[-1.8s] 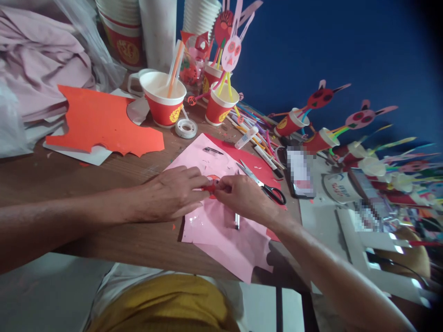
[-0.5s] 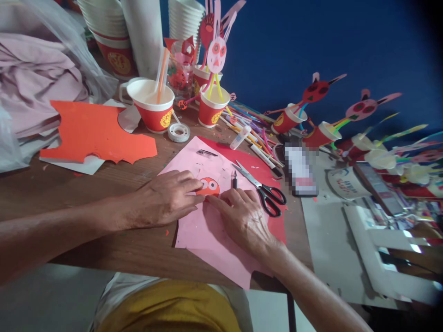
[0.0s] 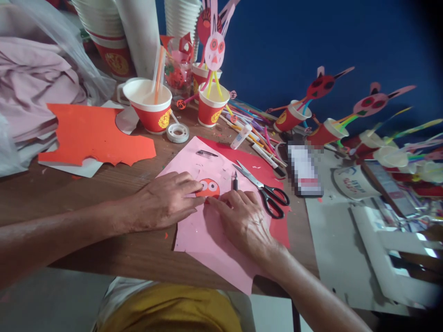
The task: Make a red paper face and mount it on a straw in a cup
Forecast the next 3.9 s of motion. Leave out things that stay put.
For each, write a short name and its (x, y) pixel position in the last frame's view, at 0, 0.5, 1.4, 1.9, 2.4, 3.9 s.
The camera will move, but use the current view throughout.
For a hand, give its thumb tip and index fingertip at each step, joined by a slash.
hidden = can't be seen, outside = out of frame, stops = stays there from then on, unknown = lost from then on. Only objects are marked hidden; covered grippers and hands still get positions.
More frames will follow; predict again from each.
right hand: (224, 207)/(209, 200) (227, 205)/(209, 200) (221, 207)/(208, 201) (215, 205)/(209, 200) stops

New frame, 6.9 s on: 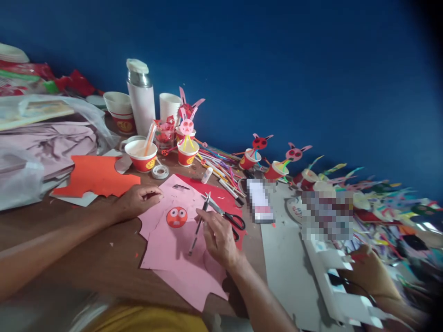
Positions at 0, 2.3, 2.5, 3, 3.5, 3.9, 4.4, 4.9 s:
black pen: (199, 224) (215, 232) (219, 234) (215, 219) (209, 226) (208, 228) (207, 228) (203, 225)
left hand: (161, 196)/(160, 198) (169, 197)/(161, 201) (184, 199)/(188, 193) (180, 203)/(183, 202) (179, 204)/(182, 203) (181, 211)/(185, 204) stops
right hand: (207, 224)/(196, 212) (201, 221)/(200, 217) (206, 220)/(204, 214) (198, 208)/(201, 204) (191, 220)/(192, 222) (190, 222)/(191, 226) (189, 222)/(190, 226) (188, 219)/(186, 213)

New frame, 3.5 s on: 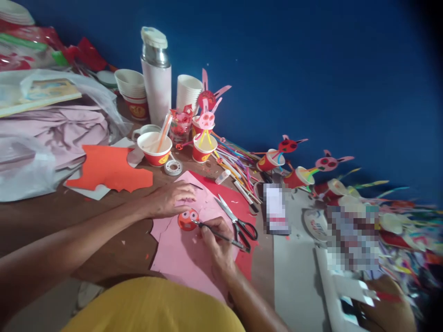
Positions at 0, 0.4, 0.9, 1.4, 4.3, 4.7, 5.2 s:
black pen: (221, 236) (219, 237) (217, 236) (214, 234) (206, 233) (215, 237) (218, 240)
left hand: (191, 206)/(193, 204) (193, 215)/(196, 206) (192, 219)/(197, 207) (190, 216)/(197, 205) (190, 204)/(196, 207) (191, 209)/(198, 209) (189, 213)/(195, 212)
right hand: (202, 227)/(203, 229) (201, 228)/(201, 232) (200, 228)/(200, 232) (200, 226)/(197, 219) (199, 222)/(200, 212) (202, 225)/(203, 220) (200, 230)/(201, 234)

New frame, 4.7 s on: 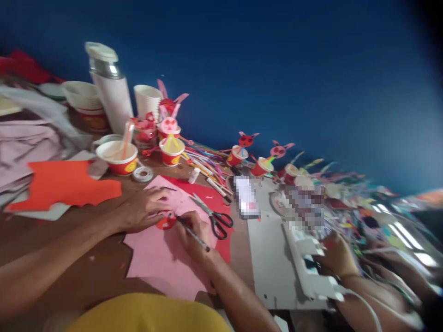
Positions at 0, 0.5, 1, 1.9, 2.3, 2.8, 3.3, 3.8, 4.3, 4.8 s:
right hand: (178, 224)/(179, 220) (175, 229)/(178, 233) (172, 231)/(174, 233) (172, 231)/(172, 233) (171, 230)/(173, 232) (171, 231)/(172, 230) (173, 229)/(173, 230) (171, 230)/(172, 230) stops

